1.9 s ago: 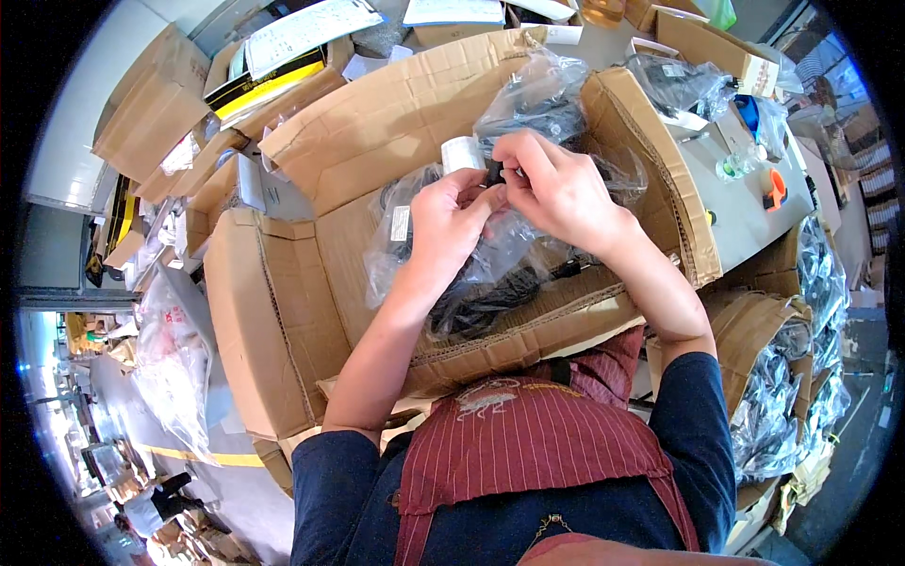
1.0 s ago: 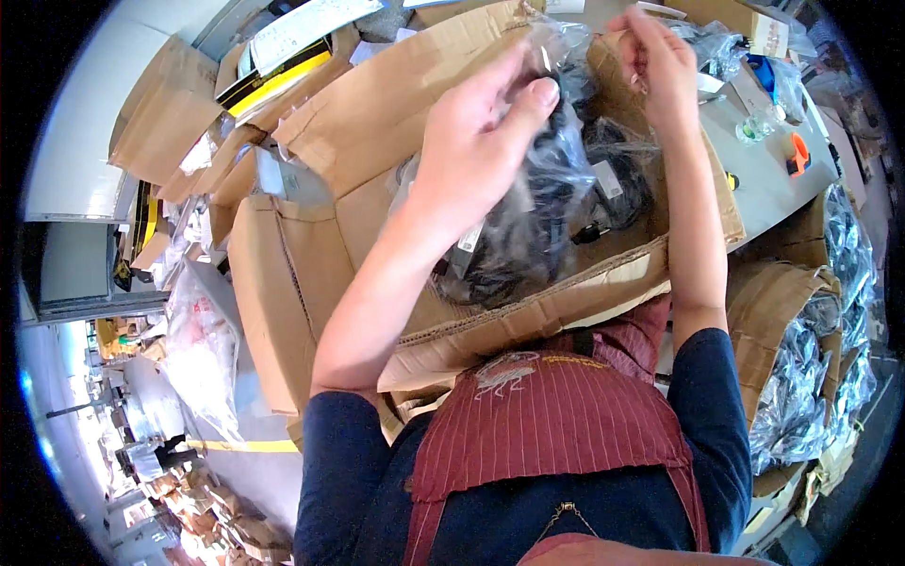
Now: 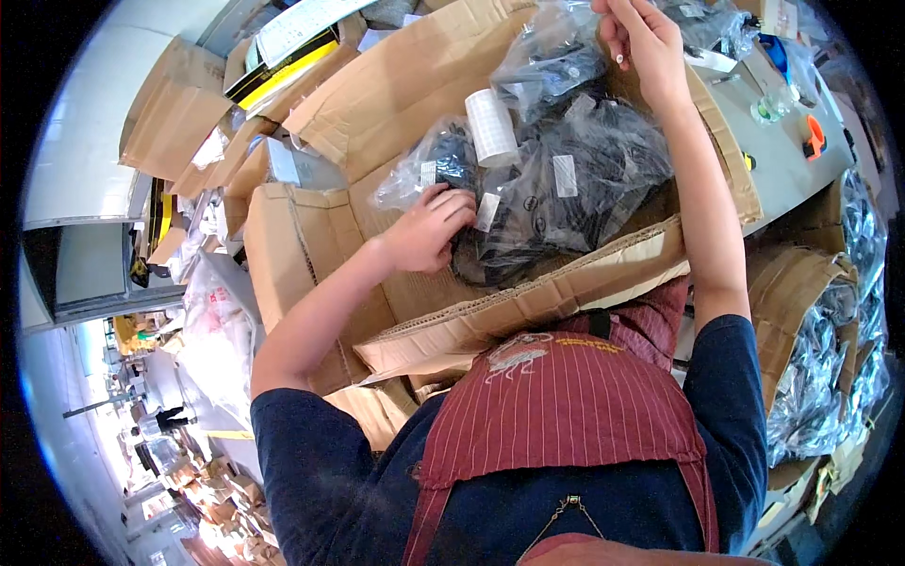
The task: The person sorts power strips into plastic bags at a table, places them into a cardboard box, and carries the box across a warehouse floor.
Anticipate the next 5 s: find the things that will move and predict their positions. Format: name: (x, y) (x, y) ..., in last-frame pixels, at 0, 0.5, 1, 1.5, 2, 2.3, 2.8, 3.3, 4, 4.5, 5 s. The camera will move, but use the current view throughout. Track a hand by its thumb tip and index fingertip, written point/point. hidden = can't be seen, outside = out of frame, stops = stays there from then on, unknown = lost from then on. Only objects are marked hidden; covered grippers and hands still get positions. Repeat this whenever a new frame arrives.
bagged black power cord: (436, 167) (423, 156) (445, 227) (502, 208) (513, 209) (518, 208) (517, 210) (520, 210) (516, 209) (463, 183) (463, 183)
left hand: (444, 250)/(472, 221) (431, 179)/(432, 180) (444, 134)/(457, 154) (497, 138)/(513, 134) (495, 148)/(509, 145) (502, 147)/(515, 143) (504, 147)/(517, 142) (509, 151)/(521, 146) (497, 152)/(512, 145) (428, 131)/(429, 113) (458, 111)/(457, 99)
right hand: outside/(604, 13) (595, 6)/(584, 23) (544, 53)/(535, 39) (557, 65)/(539, 38) (529, 107)/(512, 77) (523, 111)/(507, 84) (524, 107)/(506, 95) (526, 116)/(510, 91) (520, 108)/(513, 108) (554, 48)/(547, 41) (564, 49)/(559, 43)

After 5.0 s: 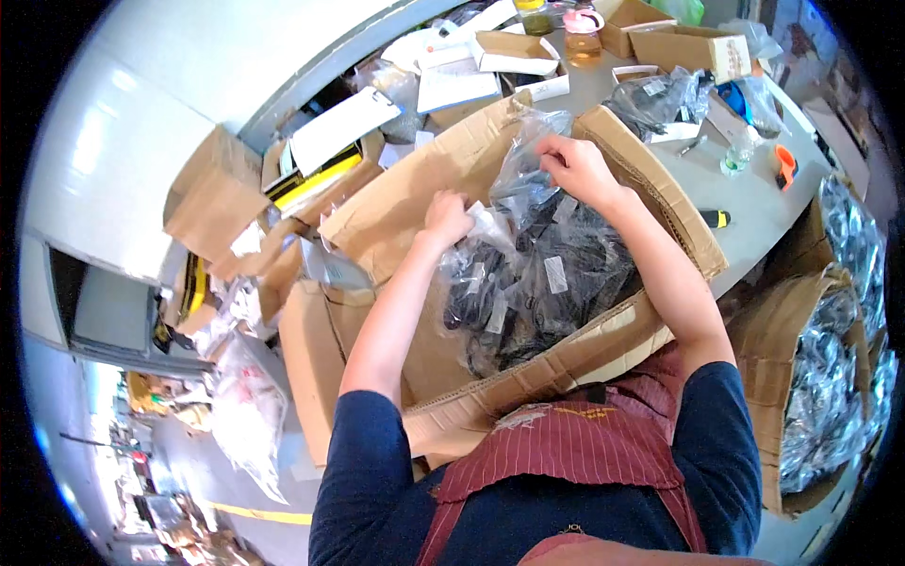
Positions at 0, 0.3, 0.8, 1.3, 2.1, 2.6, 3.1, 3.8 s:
white sticker sheet: (488, 226) (459, 198) (470, 195) (448, 205) (328, 266) stops
bagged black power cord: (471, 287) (471, 287) (471, 287) (471, 287) (479, 275) (467, 274) (442, 268) (460, 271)
left hand: (467, 218)/(466, 207) (434, 226)/(421, 221) (448, 236)/(442, 213) (399, 220)/(399, 204) (499, 269)/(464, 240) (474, 257)/(457, 234) (421, 245)/(419, 233) (436, 257)/(436, 241)
right hand: (546, 156)/(542, 152) (539, 158)/(535, 151) (518, 209)/(492, 177) (529, 181)/(512, 171) (554, 162)/(545, 154) (561, 152)/(555, 136) (557, 128)/(552, 121) (577, 174)/(570, 182)

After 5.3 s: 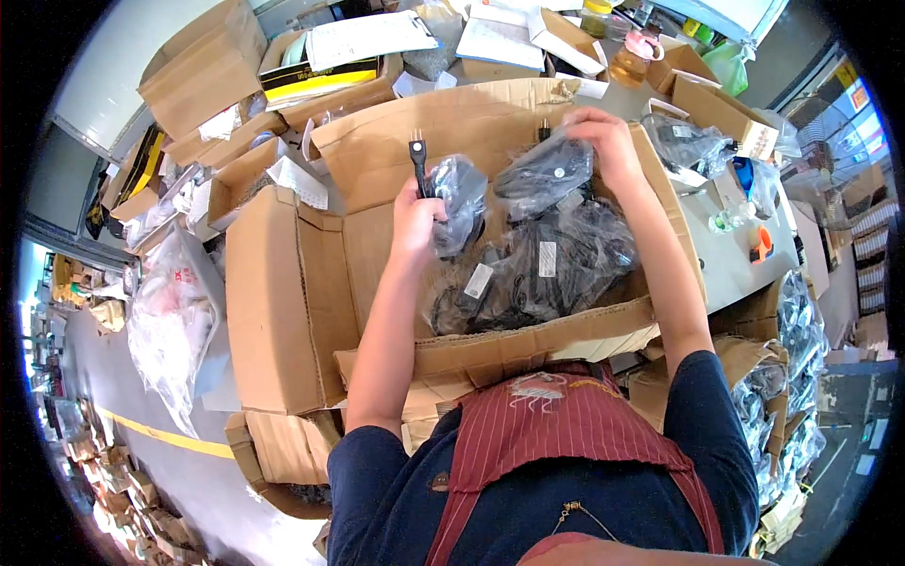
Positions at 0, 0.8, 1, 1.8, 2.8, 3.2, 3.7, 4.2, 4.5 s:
bagged black power cord: (552, 262) (552, 262) (552, 262) (552, 262) (555, 211) (551, 213) (537, 238) (537, 240) (530, 237)
bagged black power cord: (455, 202) (459, 205) (454, 208) (487, 194) (501, 186) (505, 191) (511, 217) (515, 216) (508, 214)
bagged black power cord: (544, 173) (491, 197) (481, 195) hidden hidden hidden hidden hidden hidden
bagged black power cord: (568, 207) (556, 192) (552, 182) (503, 176) hidden hidden hidden hidden hidden
left hand: (442, 213)/(445, 174) (430, 178)/(430, 167) (421, 181)/(419, 171) (461, 189)/(455, 172) (485, 230)/(488, 193) (489, 226)/(484, 206) (490, 214)/(482, 199) stops
right hand: (573, 134)/(568, 127) (553, 147)/(550, 144) (557, 146)/(556, 150) (521, 174)/(519, 143) (478, 225)/(468, 218) (491, 242)/(472, 219) (620, 221)/(619, 213) (619, 220)/(617, 210) (621, 173)/(621, 178)

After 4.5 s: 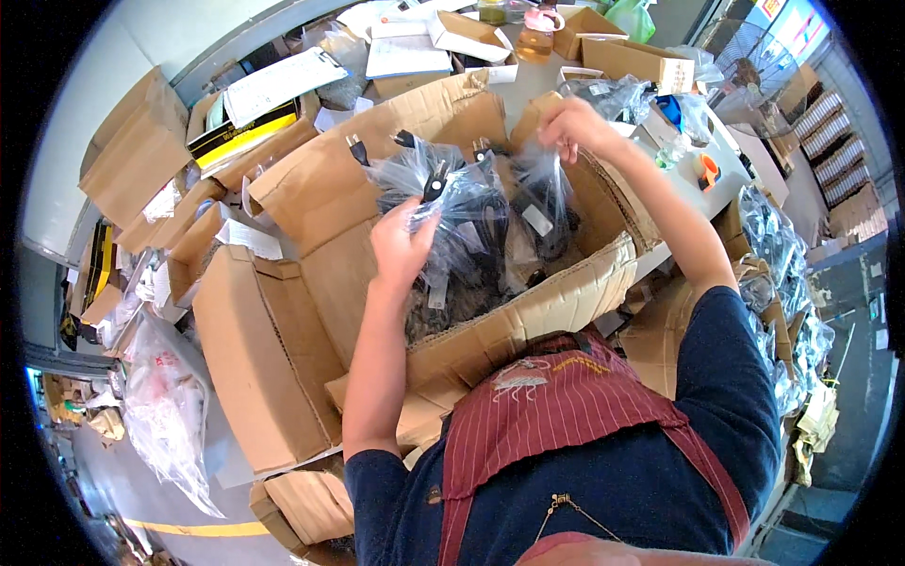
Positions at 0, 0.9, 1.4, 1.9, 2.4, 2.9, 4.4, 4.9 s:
bagged black power cord: (452, 212) (438, 191) (445, 210) (365, 229) (355, 238) (341, 245) (481, 66) (489, 75)
bagged black power cord: (544, 205) (486, 199) hidden hidden hidden hidden hidden hidden
bagged black power cord: (445, 304) (445, 304) (445, 304) (445, 304) (457, 291) (640, 39) (553, 41) (558, 41)
left hand: (437, 211)/(422, 198) (466, 228)/(446, 194) (414, 199)/(407, 193) (278, 231)/(276, 226) (288, 231)/(284, 228) (277, 243)/(273, 240) (467, 27)/(456, 26) (417, 70)/(399, 58)
right hand: (550, 142)/(551, 147) (451, 226)/(451, 226) (487, 181)/(480, 176) (497, 224)/(492, 221) (462, 286)/(476, 281) (570, 5)/(574, 13) (509, 22)/(510, 27) (503, 31)/(494, 22)

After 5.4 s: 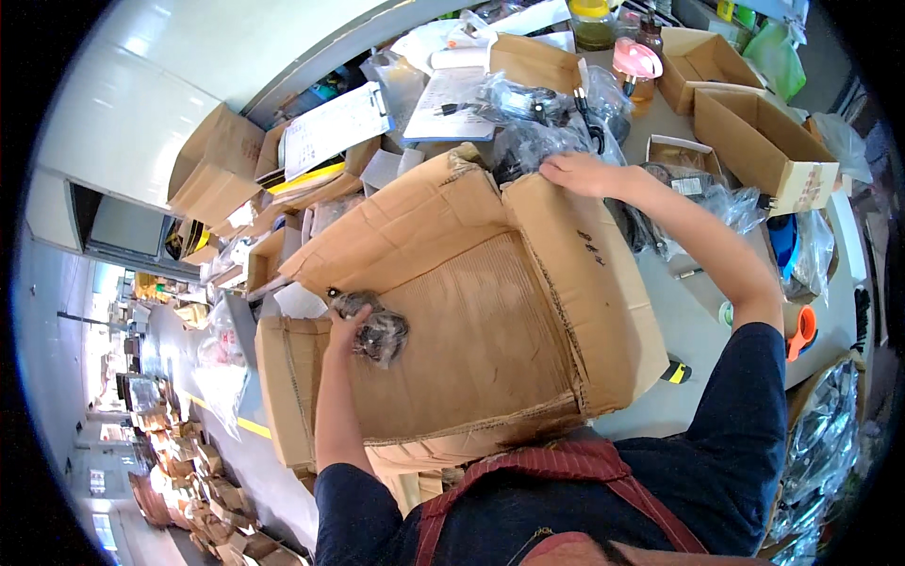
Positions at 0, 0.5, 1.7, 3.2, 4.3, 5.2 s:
large open cardboard box: (460, 325) (453, 319) (434, 317) (367, 474) outside outside
bagged black power cord: (373, 330) (378, 258) (504, 153) hidden hidden hidden
left hand: (364, 305)/(342, 298) (370, 250)/(349, 222) (391, 420)/(439, 433) outside/(437, 560) outside outside
right hand: (542, 171)/(549, 164) (546, 172)/(543, 173) (550, 335)/(560, 262) (467, 502)/(442, 464) outside outside

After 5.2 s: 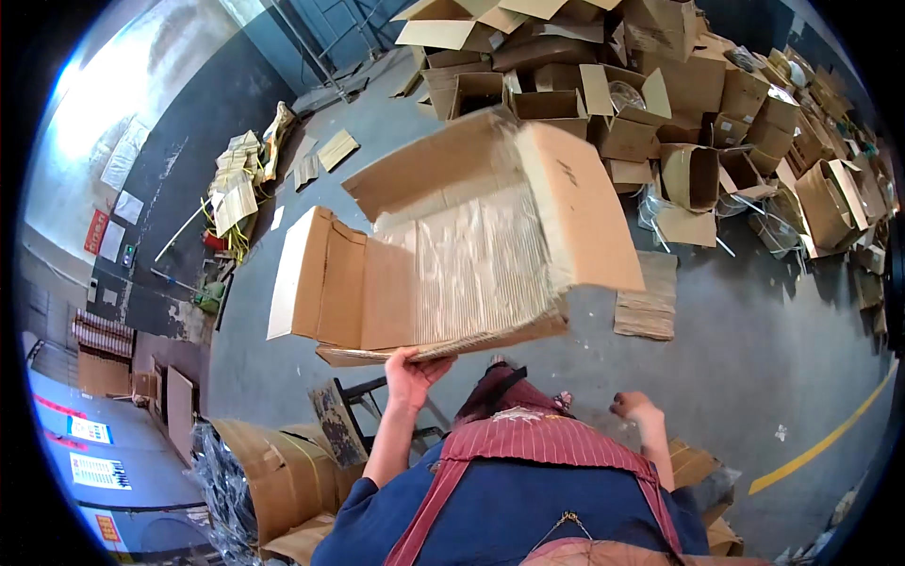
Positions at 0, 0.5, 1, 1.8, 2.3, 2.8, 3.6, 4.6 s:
large open cardboard box: (452, 255) (394, 90) (393, 158) (393, 158) hidden hidden hidden hidden
left hand: (411, 347)/(433, 340) (353, 134)/(369, 134) (571, 312)/(578, 321) (544, 279)/(539, 275) (690, 272)/(684, 270) (802, 317)/(797, 317) (827, 292)/(824, 292) (854, 296)/(852, 297)
right hand: (614, 408)/(619, 403) (600, 381)/(604, 383) (561, 411)/(558, 415) (657, 422)/(652, 423) (705, 421)/(700, 421) (761, 410)/(759, 411) (826, 385)/(825, 385) (872, 372)/(872, 371)

